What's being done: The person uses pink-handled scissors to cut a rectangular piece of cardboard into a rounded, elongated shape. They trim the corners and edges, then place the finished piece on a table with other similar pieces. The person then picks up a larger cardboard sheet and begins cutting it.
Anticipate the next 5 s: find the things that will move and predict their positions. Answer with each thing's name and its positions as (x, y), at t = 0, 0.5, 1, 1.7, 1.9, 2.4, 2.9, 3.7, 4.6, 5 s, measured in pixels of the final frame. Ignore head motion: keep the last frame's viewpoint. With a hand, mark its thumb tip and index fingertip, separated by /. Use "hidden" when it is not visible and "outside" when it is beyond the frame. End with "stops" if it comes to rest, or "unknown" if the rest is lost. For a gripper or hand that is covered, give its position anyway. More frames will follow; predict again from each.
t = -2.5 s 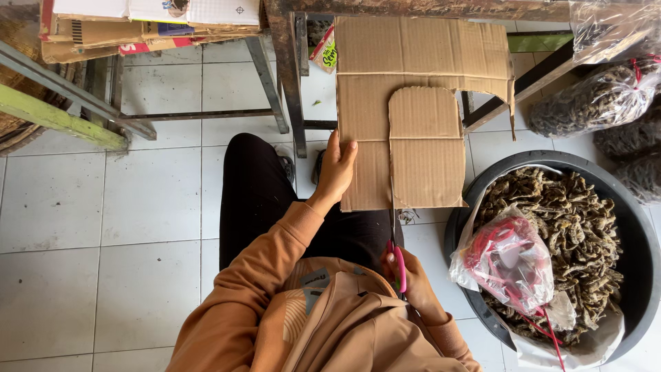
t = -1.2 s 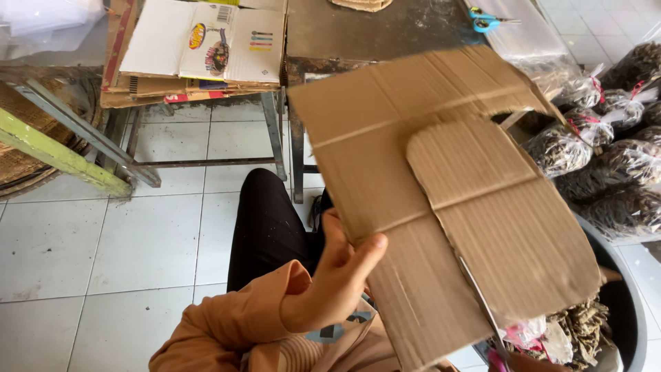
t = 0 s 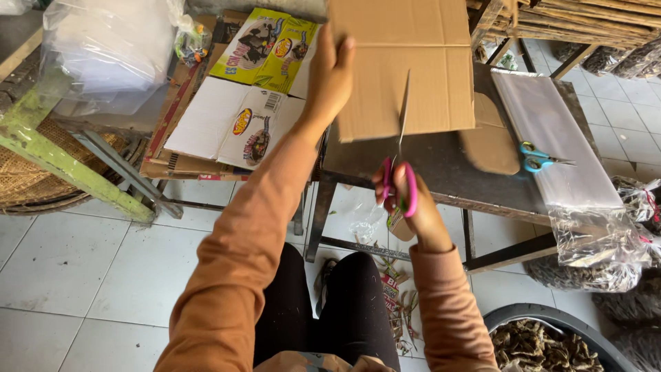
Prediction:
pink-handled scissors: (399, 165) (358, 279) (357, 359) (368, 361) (367, 352) outside outside outside (354, 361) (348, 368)
large brown cardboard sheet: (403, 62) (354, 139) (387, 207) (407, 241) (396, 227) (303, 199) (421, 253) (350, 223) (386, 260) (380, 257)
left hand: (351, 39)/(337, 16) (296, 184)/(273, 153) (313, 280)/(290, 243) (321, 322)/(297, 267) (312, 306)/(293, 276) (226, 213)/(225, 205) (311, 278)/(308, 276) (272, 283)/(266, 285) (288, 331)/(280, 330) (294, 333)/(281, 337)
right hand: (405, 168)/(378, 178) (348, 306)/(348, 304) outside/(344, 338) outside outside outside outside outside outside/(339, 368) outside

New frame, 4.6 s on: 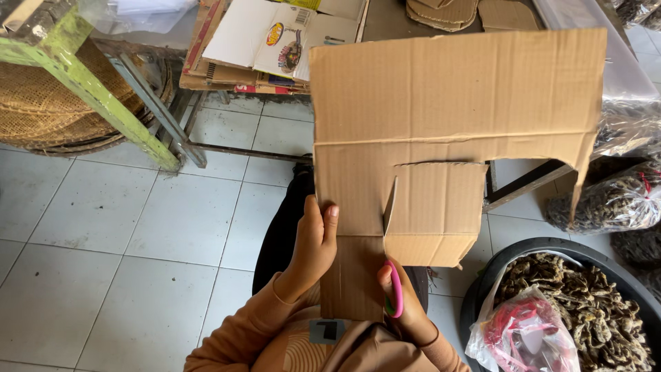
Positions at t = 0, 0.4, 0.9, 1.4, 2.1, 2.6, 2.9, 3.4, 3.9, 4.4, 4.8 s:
pink-handled scissors: (390, 258) (387, 256) (388, 246) (375, 246) (450, 282) (469, 289) (456, 289) (434, 272) (440, 260) (428, 261) (432, 210)
large brown cardboard sheet: (434, 139) (427, 139) (426, 145) (418, 137) (398, 183) (399, 166) (420, 186) (431, 198) (432, 188) (410, 182) (378, 146)
small creased cardboard piece: hidden hidden hidden hidden hidden hidden hidden hidden hidden (386, 264) (283, 222)
left hand: (337, 208)/(329, 211) (343, 212)/(329, 218) (349, 217)/(336, 220) (326, 191)/(322, 195) (313, 134)/(311, 143) (303, 122)/(304, 129) (325, 140)/(326, 149) (348, 162)/(341, 169) (324, 172)/(332, 182) (355, 238)/(367, 232) (353, 194)/(357, 189)
right hand: (381, 268)/(375, 268) (375, 268)/(377, 273) (384, 248)/(381, 262) (376, 258)/(363, 262) (452, 299)/(450, 310) (467, 305)/(469, 319) (462, 297)/(469, 320) (420, 289)/(441, 294) (440, 278)/(440, 293) (419, 282)/(430, 278) (412, 199)/(418, 209)

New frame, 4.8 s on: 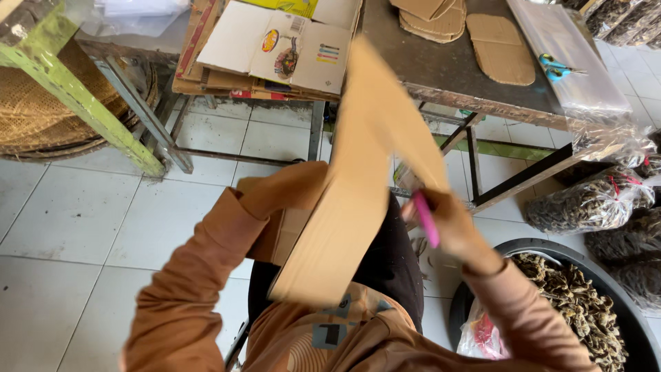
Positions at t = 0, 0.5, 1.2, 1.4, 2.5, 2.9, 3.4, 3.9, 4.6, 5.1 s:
pink-handled scissors: (422, 212) outside (332, 2) (436, 118) (435, 243) (429, 244) (446, 235) (427, 251) (435, 249) (437, 248)
large brown cardboard sheet: (367, 150) (381, 50) (293, 16) stops
small creased cardboard piece: (274, 227) (325, 185) (304, 83) (330, 119) (394, 196) (376, 185) (399, 165) (387, 178) (388, 185) (385, 192)
left hand: (344, 198)/(348, 192) (342, 119)/(337, 97) (251, 22)/(271, 36) (286, 58)/(297, 83) (392, 137)/(383, 143) (427, 137)/(410, 132) (413, 251)/(409, 235) (420, 211)/(418, 205) (417, 228)/(415, 233) (416, 238)/(414, 242)
right hand: (403, 202)/(408, 211) outside (345, 12)/(317, 26) (401, 139)/(409, 130) (414, 252)/(430, 252) (409, 256)/(420, 257) (426, 247)/(425, 248) (411, 260)/(413, 256) (420, 260)/(413, 251) (423, 254)/(415, 255)

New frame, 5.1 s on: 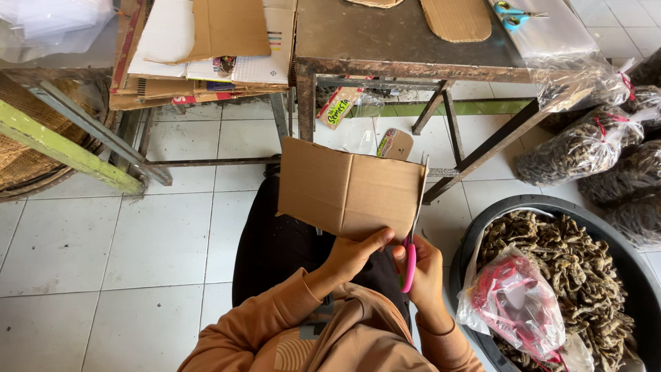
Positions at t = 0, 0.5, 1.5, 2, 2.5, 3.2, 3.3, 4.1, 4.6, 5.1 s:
pink-handled scissors: (412, 240) (427, 232) (423, 239) (429, 243) (430, 236) (420, 241) (422, 237) (430, 235) stops
small creased cardboard piece: (351, 190) (355, 181) (352, 154) (357, 155) (346, 142) (386, 204) (384, 206) (381, 209) (354, 193) (358, 185)
left hand: (389, 234)/(389, 237) (377, 238)/(376, 229) (354, 226)/(360, 187) (358, 229)/(362, 189) (345, 184)/(349, 172) (352, 204)/(348, 193) (350, 207)/(344, 195) (349, 212)/(340, 196) (332, 187)/(326, 164) (342, 175)/(339, 151)
right hand: (396, 250)/(393, 248) (414, 261)/(410, 252) (408, 269)/(410, 250) (407, 268)/(422, 252) (409, 251)/(418, 250) (404, 251)/(405, 238) (406, 254)/(404, 240) (413, 255)/(412, 253) (405, 255)/(419, 257) (411, 251)/(415, 258)

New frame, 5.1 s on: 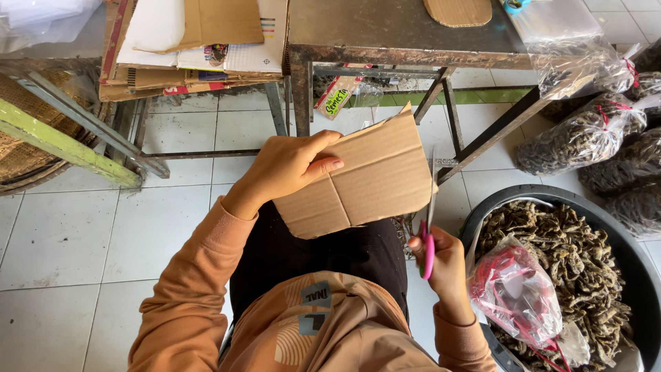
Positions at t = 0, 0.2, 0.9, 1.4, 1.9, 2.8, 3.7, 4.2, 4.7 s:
pink-handled scissors: (429, 227) (444, 219) (457, 218) (419, 229) (422, 230) (418, 231) (427, 225) (415, 227) (443, 238)
small creased cardboard piece: (356, 176) (356, 178) (374, 180) (350, 164) (348, 155) (347, 142) (361, 151) (350, 144) (388, 174)
left hand: (341, 165)/(337, 140) (344, 171)/(343, 147) (394, 220)/(393, 211) (368, 206)/(368, 206) (362, 203)/(366, 197) (351, 199)/(352, 177) (343, 173)/(342, 159) (317, 166)/(326, 148) (365, 202)/(370, 192)
right hand: (412, 241)/(416, 248) (426, 238)/(418, 232) (414, 223)/(416, 217) (409, 260)/(397, 236) (406, 250)/(404, 248) (396, 250)/(405, 238) (415, 240)/(407, 241) (401, 248)/(392, 234) (405, 242)/(407, 236)

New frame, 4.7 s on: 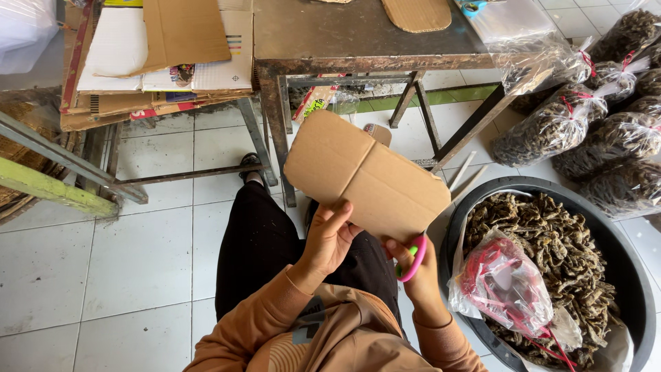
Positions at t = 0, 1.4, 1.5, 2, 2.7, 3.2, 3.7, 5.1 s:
pink-handled scissors: (426, 236) (408, 231) (411, 231) (401, 230) (406, 235) (402, 236) (436, 220) (401, 233)
small creased cardboard piece: (367, 178) (332, 174) (332, 173) (330, 177) (331, 167) (330, 152) (342, 162) (337, 170)
left hand: (346, 207)/(350, 197) (335, 205)/(334, 198) (331, 209)/(329, 195) (351, 216)/(350, 204) (346, 221)/(348, 199) (336, 216)/(339, 177) (343, 209)/(339, 209) (313, 177)/(317, 172)
right hand: (389, 244)/(391, 237) (397, 253)/(387, 238) (402, 253)/(390, 237) (384, 250)/(392, 247) (391, 258)/(393, 251) (384, 255)/(389, 252) (420, 243)/(404, 228) (382, 259)/(412, 254)

